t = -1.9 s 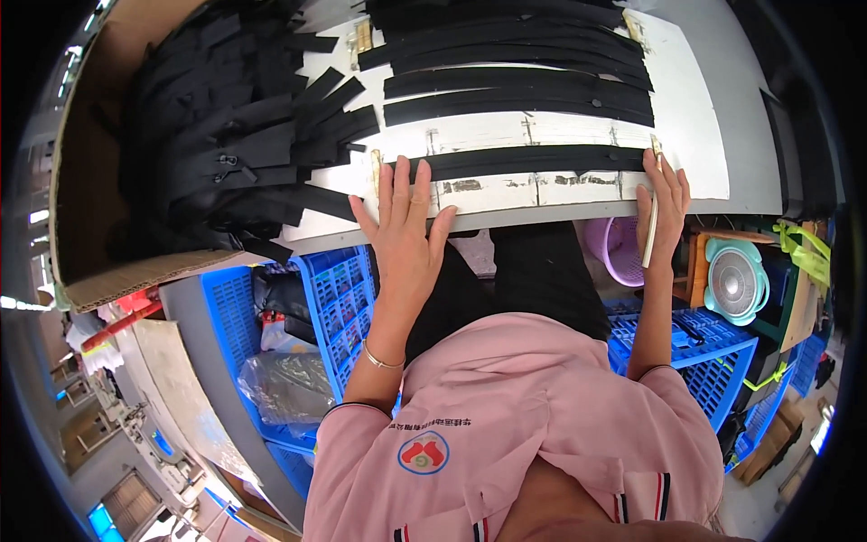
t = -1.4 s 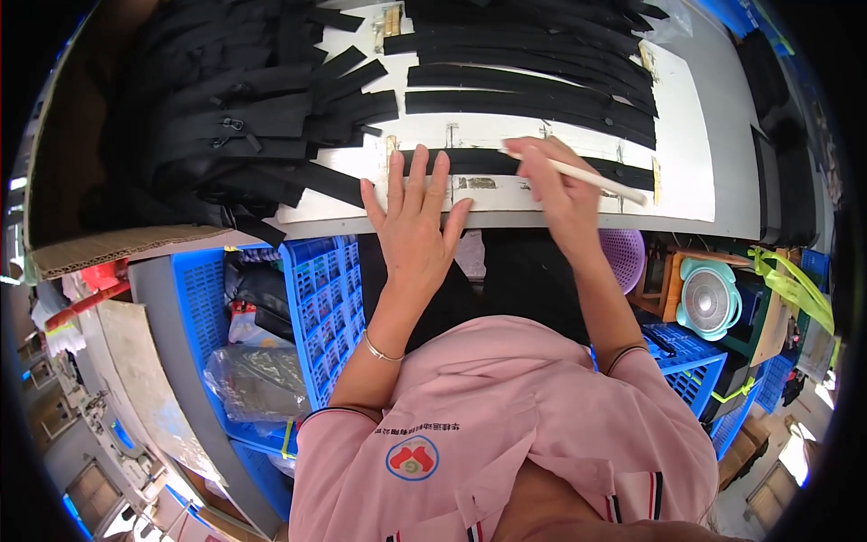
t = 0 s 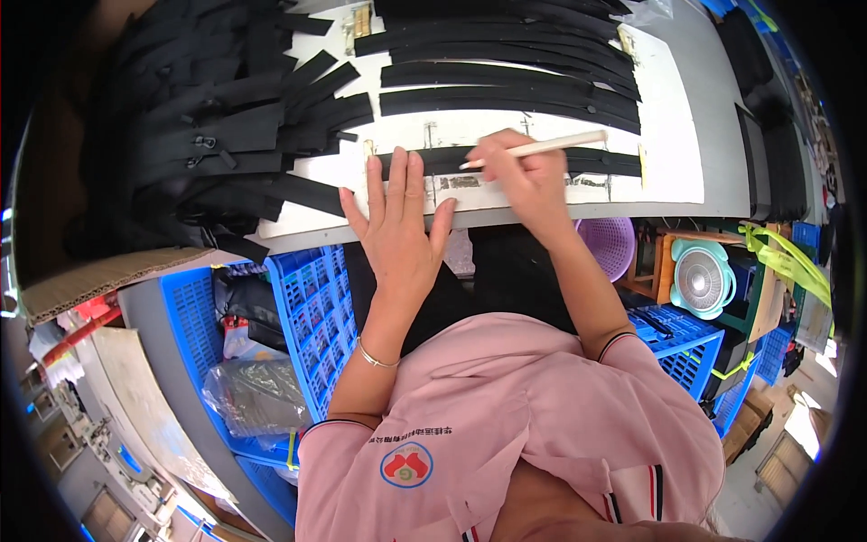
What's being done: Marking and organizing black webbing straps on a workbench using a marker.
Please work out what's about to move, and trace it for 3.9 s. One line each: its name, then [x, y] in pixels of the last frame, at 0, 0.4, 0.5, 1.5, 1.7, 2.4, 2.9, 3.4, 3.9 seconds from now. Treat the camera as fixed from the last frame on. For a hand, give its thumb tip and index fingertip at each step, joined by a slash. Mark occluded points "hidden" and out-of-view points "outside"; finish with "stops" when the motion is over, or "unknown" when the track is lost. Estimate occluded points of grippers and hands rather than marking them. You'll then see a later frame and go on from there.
white marking pencil: [534, 149] [586, 144] [584, 144] [558, 146] [577, 148] [637, 151] [624, 150] [621, 151] [658, 170]
black zipper strap: [508, 159] [508, 160] [508, 159] [511, 156] [515, 155] [515, 158] [511, 158] [508, 159] [499, 141]
left hand: [449, 204]/[415, 159] [442, 206]/[407, 159] [441, 206]/[405, 159] [503, 167]/[504, 159] [501, 166]/[500, 158] [577, 169]/[575, 157] [573, 166]/[572, 154] [569, 168]/[571, 157] [541, 188]/[537, 145]
right hand: [482, 148]/[471, 158] [546, 131]/[533, 140] [542, 131]/[531, 142] [522, 145]/[520, 156] [533, 148]/[530, 163] [607, 133]/[594, 145] [595, 135]/[588, 146] [592, 147]/[589, 161] [628, 150]/[613, 158]

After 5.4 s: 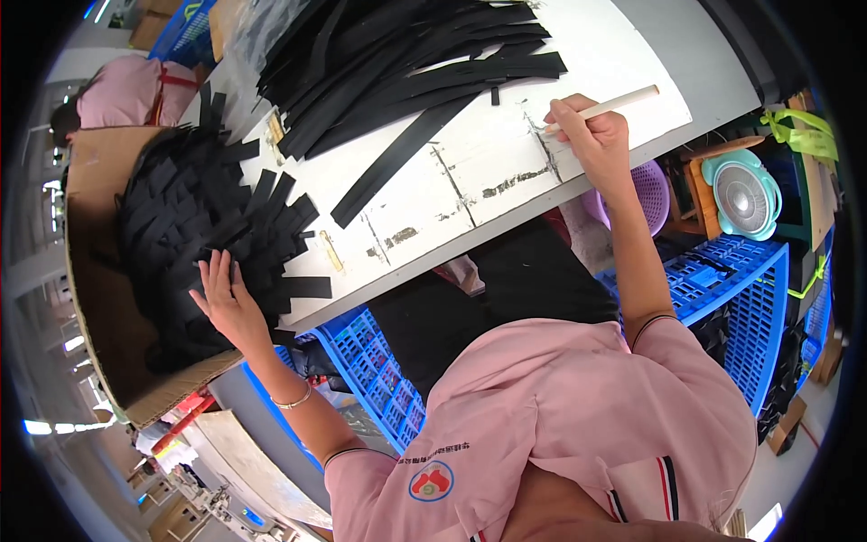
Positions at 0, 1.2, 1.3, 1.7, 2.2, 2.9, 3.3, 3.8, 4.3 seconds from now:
white marking pencil: [604, 107] [419, 26] [476, 38] [562, 197] [610, 171] [486, 176] [421, 183] [425, 183] [432, 187]
black zipper strap: [431, 123] [378, 53] [389, 75] stops
black zipper strap: hidden [398, 210] [410, 205] [429, 203] [453, 180] [444, 186] stops
stack of black zipper straps: [393, 57] [356, 28] [367, 44] stops
left hand: [230, 269]/[227, 251] [507, 167]/[491, 147] [522, 157]/[503, 131] [533, 163]/[524, 118] [453, 238]/[410, 205] [421, 248]/[369, 226] stops
right hand: [553, 106]/[543, 116] [403, 49]/[386, 8] [451, 46]/[435, 14] [540, 180]/[540, 150] [582, 158]/[583, 119] [442, 185]/[426, 176] [381, 204]/[384, 201] [389, 203]/[389, 206] [400, 211]/[402, 221]

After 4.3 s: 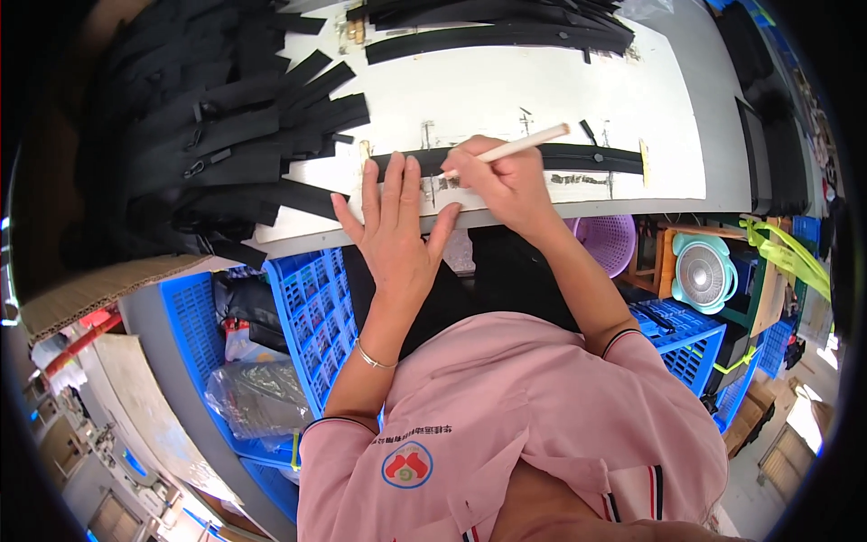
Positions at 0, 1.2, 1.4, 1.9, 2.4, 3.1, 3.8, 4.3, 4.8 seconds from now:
white marking pencil: [505, 150] [572, 144] [563, 144] [650, 150] [637, 150] [632, 151] [664, 166] [660, 160] [653, 176]
black zipper strap: [509, 157] [512, 158] [507, 159] [507, 158] [505, 156] [501, 156] [506, 66] [507, 85] [507, 85]
left hand: [453, 209]/[412, 165] [518, 211]/[504, 167] [516, 210]/[503, 168] [508, 208]/[500, 166] [585, 168]/[588, 155] [583, 168]/[586, 155] [563, 114]/[552, 76] [265, 195]/[270, 152] [504, 144]/[511, 122]
right hand: [463, 158]/[454, 169] [535, 144]/[527, 156] [532, 149]/[525, 161] [623, 137]/[607, 146] [610, 138]/[596, 146] [606, 148]/[597, 157] [643, 149]/[628, 154] [636, 143]/[622, 148] [632, 140]/[623, 124]

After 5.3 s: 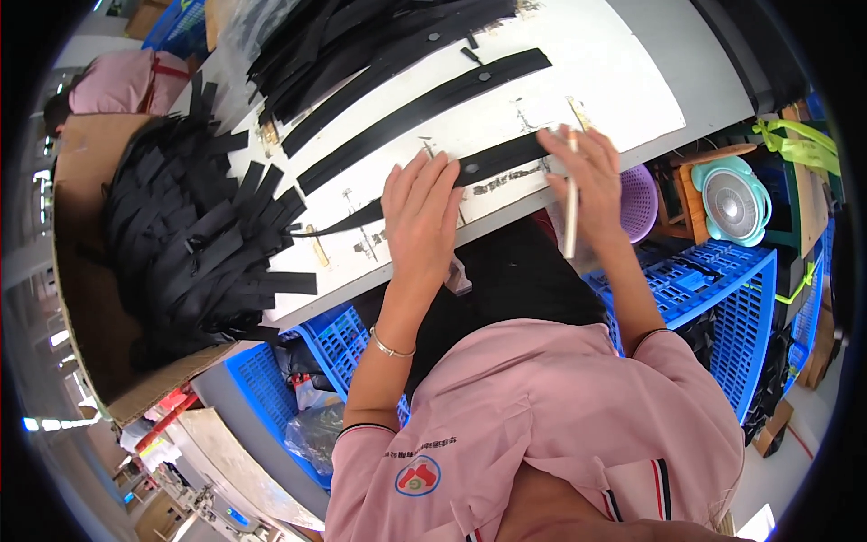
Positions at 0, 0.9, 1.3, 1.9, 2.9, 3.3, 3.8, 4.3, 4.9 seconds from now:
white marking pencil: [572, 194] [568, 176] [420, 179] [416, 187] [502, 142] [505, 142] [500, 155] [545, 138] [589, 115]
black zipper strap: [421, 187] [439, 184] [434, 188] [431, 189] [444, 184] [435, 188] [443, 183] stops
left hand: [458, 193]/[454, 165] [399, 251]/[363, 225] [402, 247]/[366, 225] [402, 246]/[368, 224] [397, 252]/[364, 227] [448, 204]/[435, 184] [448, 193]/[442, 185] [446, 193]/[441, 187] [523, 158]/[519, 149]
right hand: [546, 174]/[545, 139] [520, 151]/[503, 134] [375, 199]/[377, 199] [377, 210]/[385, 212] [456, 149]/[462, 157] [456, 150]/[462, 154] [456, 167]/[462, 175] [496, 148]/[493, 164] [545, 113]/[541, 124]

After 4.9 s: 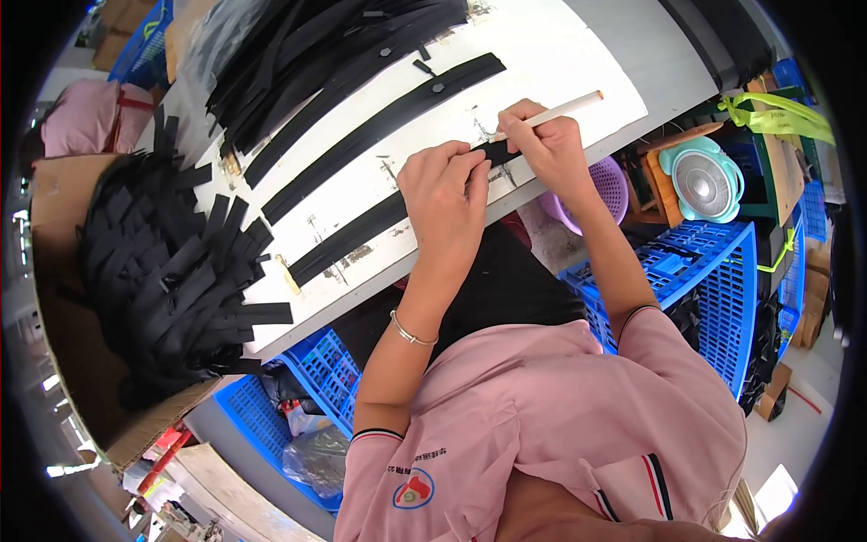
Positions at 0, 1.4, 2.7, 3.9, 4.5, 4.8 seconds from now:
white marking pencil: [547, 115] [578, 114] [504, 204] [490, 179] [373, 193] [374, 196]
black zipper strap: [406, 202] [363, 116] stops
black zipper strap: hidden hidden [361, 227] [397, 197] stops
left hand: [484, 166]/[479, 157] [432, 124]/[406, 92] [459, 199]/[436, 161] [378, 258]/[325, 237] unknown
right hand: [503, 118]/[499, 129] [541, 110]/[531, 123] [478, 186]/[470, 151] [430, 169]/[412, 150] [336, 215]/[334, 215] [333, 218]/[338, 218]

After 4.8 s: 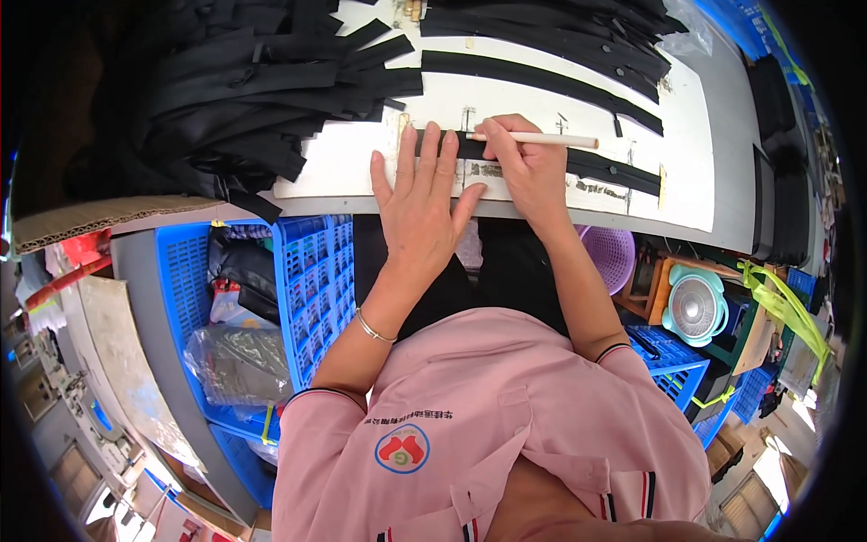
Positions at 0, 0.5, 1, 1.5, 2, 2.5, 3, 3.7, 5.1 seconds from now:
white marking pencil: [535, 138] [533, 142] [614, 158] [608, 158] [604, 160] [663, 179] [665, 178] [662, 179] [671, 185]
black zipper strap: [539, 156] [538, 155] [533, 157] [537, 156] [536, 155] [533, 156] [529, 157] [524, 156] [545, 86]
left hand: [478, 188]/[449, 139] [471, 188]/[445, 139] [468, 191]/[441, 139] [534, 178]/[535, 138] [540, 166]/[541, 156] [533, 164]/[535, 157] [610, 179]/[611, 172] [607, 180]/[608, 173] [346, 101]/[362, 51]
right hand: [486, 125]/[481, 130] [487, 141]/[476, 153] [582, 136]/[567, 144] [573, 137]/[566, 146] [570, 146]/[563, 159] [635, 162]/[616, 169] [642, 157]/[626, 166] [637, 165]/[624, 179] [657, 164]/[640, 169]

